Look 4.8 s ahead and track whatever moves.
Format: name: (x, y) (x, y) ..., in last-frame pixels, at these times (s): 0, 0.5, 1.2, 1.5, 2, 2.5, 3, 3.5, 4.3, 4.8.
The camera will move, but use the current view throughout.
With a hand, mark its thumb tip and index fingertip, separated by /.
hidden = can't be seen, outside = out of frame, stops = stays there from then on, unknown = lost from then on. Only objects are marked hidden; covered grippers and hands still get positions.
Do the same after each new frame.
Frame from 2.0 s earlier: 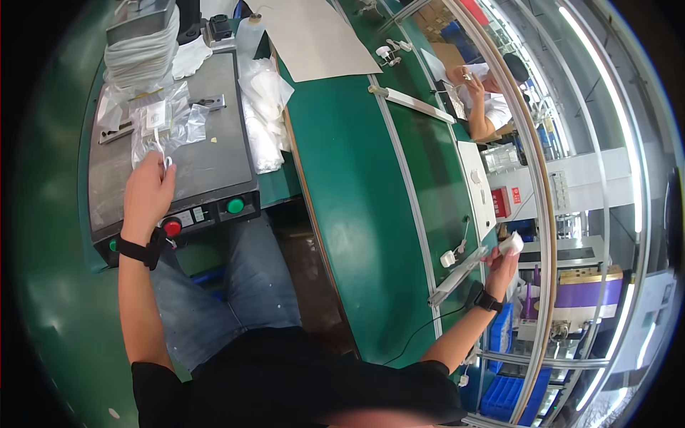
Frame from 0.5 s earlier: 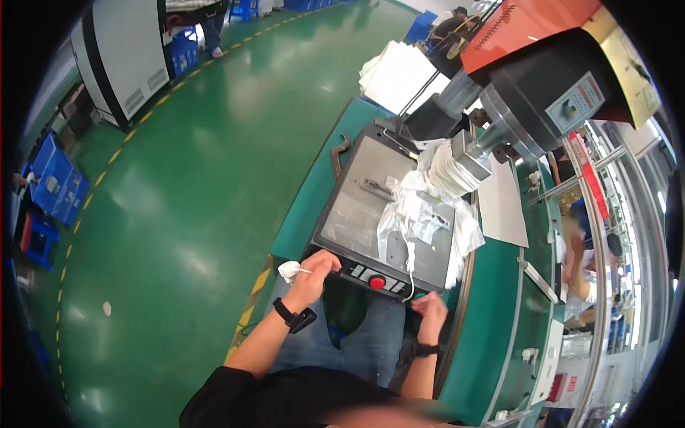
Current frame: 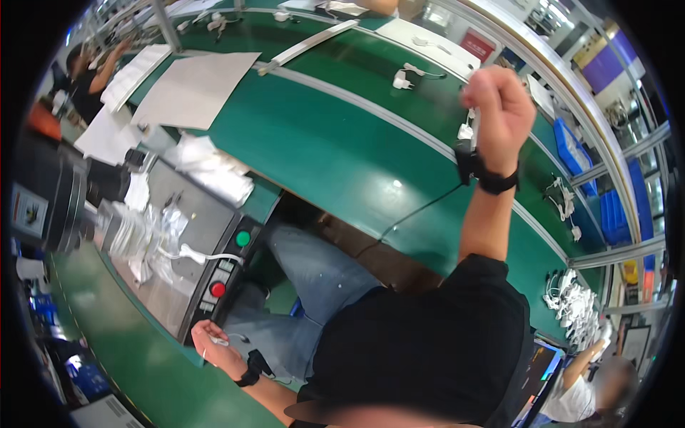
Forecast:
white charger with cable: (214, 342) (181, 310) (197, 301) (193, 291) (181, 358) (211, 390) (212, 378) (217, 367) (193, 348) (170, 316)
white charger with cable: (139, 238) (139, 238) (139, 238) (139, 238) (169, 333) (197, 385) (195, 372) (200, 361) (178, 331) (165, 310)
white charger with cable: (466, 133) (458, 135) (386, 146) (375, 135) (187, 227) (151, 251) stops
white charger with cable: (401, 80) (401, 80) (401, 80) (401, 80) (401, 80) (401, 80) (401, 80) (401, 80) (447, 109) (440, 72)
left hand: (196, 329)/(204, 323) (160, 292)/(164, 277) (175, 288)/(176, 268) (171, 282)/(175, 257) (175, 351)/(159, 317) (215, 376)/(206, 363) (199, 342)/(203, 336) (203, 329)/(208, 326) (171, 340)/(162, 327) (169, 276)/(166, 270)
right hand: (464, 79)/(462, 90) (463, 144)/(461, 130) (396, 148)/(390, 135) (385, 149)/(380, 138) (208, 218)/(209, 222) (164, 246)/(154, 233) (174, 250)/(156, 228) (248, 253)/(251, 251) (455, 110)/(459, 99) (436, 78)/(439, 67)

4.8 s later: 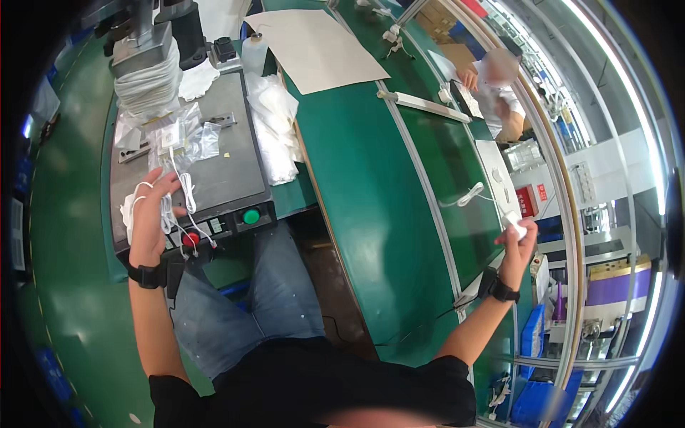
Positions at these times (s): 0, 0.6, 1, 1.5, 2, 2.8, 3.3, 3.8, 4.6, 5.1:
white charger with cable: (131, 214) (102, 244) (116, 338) (117, 328) (121, 302) (231, 247) hidden hidden hidden hidden
white charger with cable: (131, 203) (119, 231) (119, 315) (112, 305) (119, 277) (215, 214) hidden hidden hidden hidden
white charger with cable: (169, 136) (107, 227) (104, 313) (101, 303) (109, 270) (246, 225) hidden hidden hidden hidden
white charger with cable: (516, 228) (253, 165) (200, 128) (193, 123) (171, 135) stops
white charger with cable: hidden (442, 179) (442, 179) (442, 179) (442, 179) (442, 179) (442, 179) (447, 183) (426, 152) (375, 159)
left hand: (163, 179)/(163, 169) (91, 274)/(96, 226) (125, 321)/(124, 299) (131, 291)/(135, 282) (135, 256)/(142, 251) (208, 297)/(206, 271) (167, 183)/(165, 171) (174, 189)/(172, 180) (158, 191)/(162, 185) (164, 195)/(163, 184)
right hand: (506, 227)/(513, 220) (258, 167)/(262, 146) (196, 128)/(212, 124) (195, 122)/(208, 115) (251, 217)/(251, 223) (329, 260)/(315, 243) (532, 307)/(540, 311) (444, 175)/(455, 174) (416, 154)/(422, 152) (429, 130)/(452, 116)

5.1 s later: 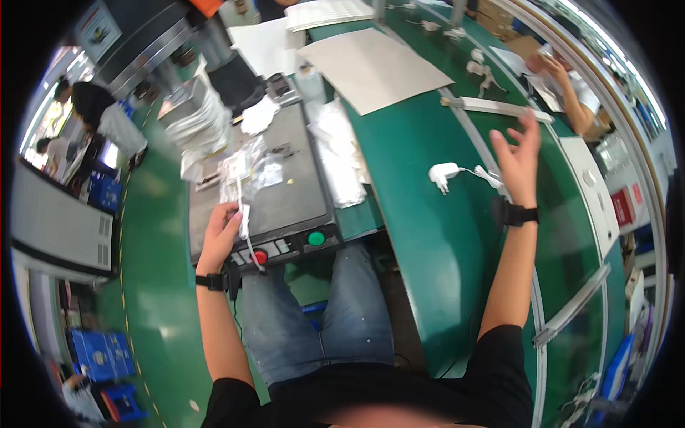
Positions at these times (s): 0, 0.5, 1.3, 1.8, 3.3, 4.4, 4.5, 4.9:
white charger with cable: (238, 166) (238, 166) (238, 166) (238, 166) (224, 179) (199, 301) (216, 319) (197, 296)
white charger with cable: (442, 173) (442, 173) (442, 173) (442, 173) (440, 156) (263, 222) (246, 238) (221, 242)
left hand: (238, 217)/(239, 207) (248, 217)/(245, 207) (246, 215)/(246, 204) (249, 213)/(248, 205) (225, 208)/(232, 206) (217, 281)/(224, 277) (222, 283)/(223, 273) (227, 275)/(230, 266)
right hand: (496, 134)/(518, 112) (500, 134)/(502, 123) (508, 135)/(505, 130) (502, 131)/(511, 110) (433, 177)/(433, 150) (272, 239)/(271, 226) (259, 253)/(257, 241) (238, 243)/(235, 238)

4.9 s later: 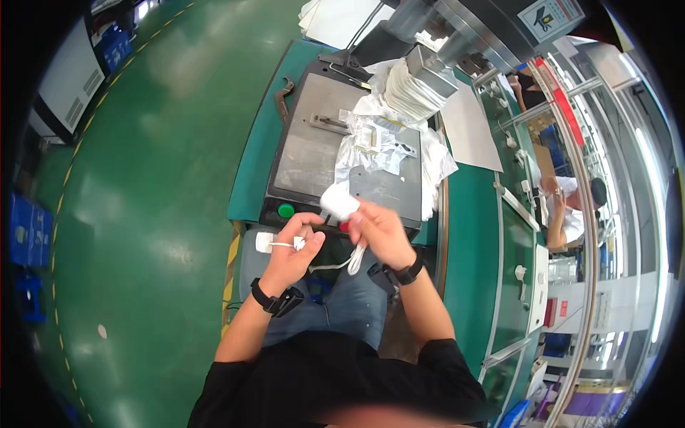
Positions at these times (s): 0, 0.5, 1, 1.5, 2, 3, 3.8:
white charger with cable: (264, 242) (241, 246) (244, 227) (252, 221) (270, 200) (316, 192) (235, 258)
white charger with cable: (339, 201) (372, 135) (371, 142) (371, 142) (371, 142) (355, 174) (225, 238)
white charger with cable: (520, 273) (520, 273) (520, 273) (520, 273) (520, 273) (498, 254) (376, 139)
left hand: (319, 234)/(321, 226) (281, 230)/(293, 241) (277, 205)/(287, 211) (277, 207)/(285, 211) (310, 198)/(313, 202) (366, 167)/(379, 164) (267, 222)/(270, 235)
right hand: (358, 213)/(345, 203) (366, 151)/(375, 137) (401, 199)/(401, 198) (409, 238)/(408, 230) (550, 290)/(547, 287) (510, 264)/(495, 259) (369, 159)/(381, 138)

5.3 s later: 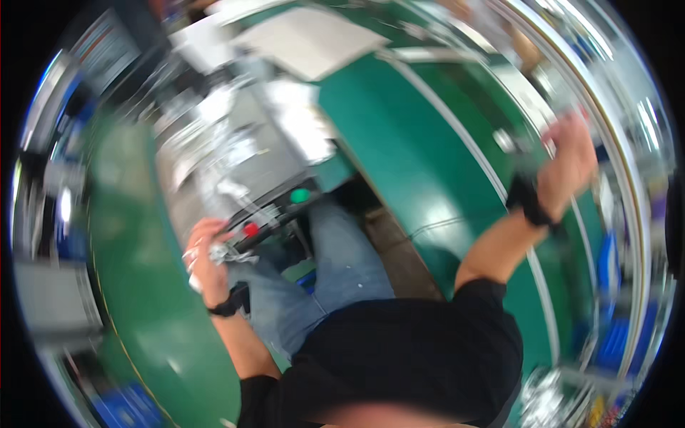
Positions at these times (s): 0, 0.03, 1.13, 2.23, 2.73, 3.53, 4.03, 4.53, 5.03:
white charger with cable: (197, 280) (190, 268) (227, 190) (207, 286) (223, 275) (205, 268) (208, 197) (209, 203) (216, 198)
white charger with cable: (193, 260) (188, 249) (232, 175) (201, 270) (212, 260) (188, 250) (208, 187) (206, 190) (214, 182)
white charger with cable: (212, 171) (212, 171) (219, 158) (178, 266) (192, 270) (189, 230) (230, 173) (218, 173) (222, 164)
white charger with cable: (503, 140) (503, 140) (515, 121) (239, 128) (233, 138) stops
white charger with cable: hidden hidden hidden (510, 163) (510, 163) (510, 163) (507, 162) (459, 135) (457, 135)
left hand: (207, 234)/(219, 229) (206, 222)/(217, 214) (253, 168)/(254, 155) (214, 239)/(220, 238) (223, 232)/(226, 224) (218, 206)/(220, 199) (236, 167)/(242, 171) (234, 169)/(241, 167) (245, 165)/(253, 160)
right hand: (572, 121)/(551, 128) (574, 129)/(558, 136) (528, 141)/(500, 125) (251, 146)/(248, 125) (317, 180)/(325, 184) (592, 149)/(574, 139) (504, 139)/(507, 144) (460, 143)/(466, 126) (457, 141)/(458, 129)

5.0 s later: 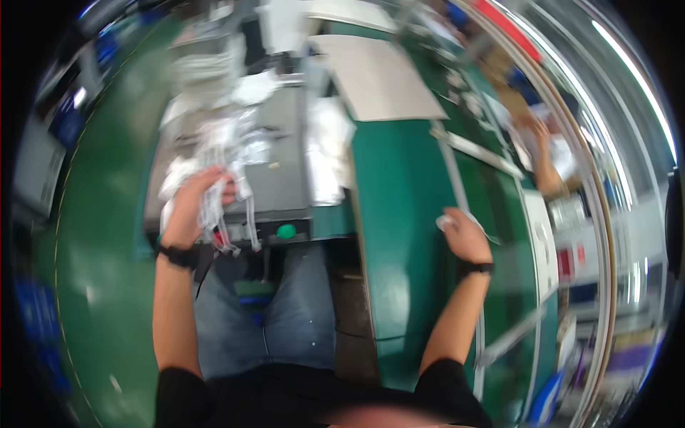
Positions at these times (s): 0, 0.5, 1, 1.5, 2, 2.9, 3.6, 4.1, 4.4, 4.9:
white charger with cable: (169, 198) (162, 196) (161, 200) (162, 199) (160, 197) (161, 199) (161, 188) (162, 186) (161, 187) (160, 223)
white charger with cable: (174, 180) (166, 182) (166, 185) (167, 184) (166, 184) (166, 187) (172, 176) (173, 173) (171, 178) (165, 189)
white charger with cable: (217, 134) (217, 134) (217, 134) (217, 134) (217, 134) (217, 134) (217, 134) (217, 134) (217, 134) (203, 145)
white charger with cable: (444, 223) (434, 223) (412, 229) (403, 229) (400, 230) (399, 228) (403, 216) (404, 216) (401, 216) (376, 205)
right hand: (441, 225)/(446, 212) (419, 225)/(430, 219) (407, 229)/(418, 222) (396, 234)/(412, 222) (394, 239)/(410, 222) (404, 232)/(409, 216) (396, 218)/(404, 207) (393, 215)/(402, 204) (391, 217)/(400, 206) (374, 217)/(390, 193)

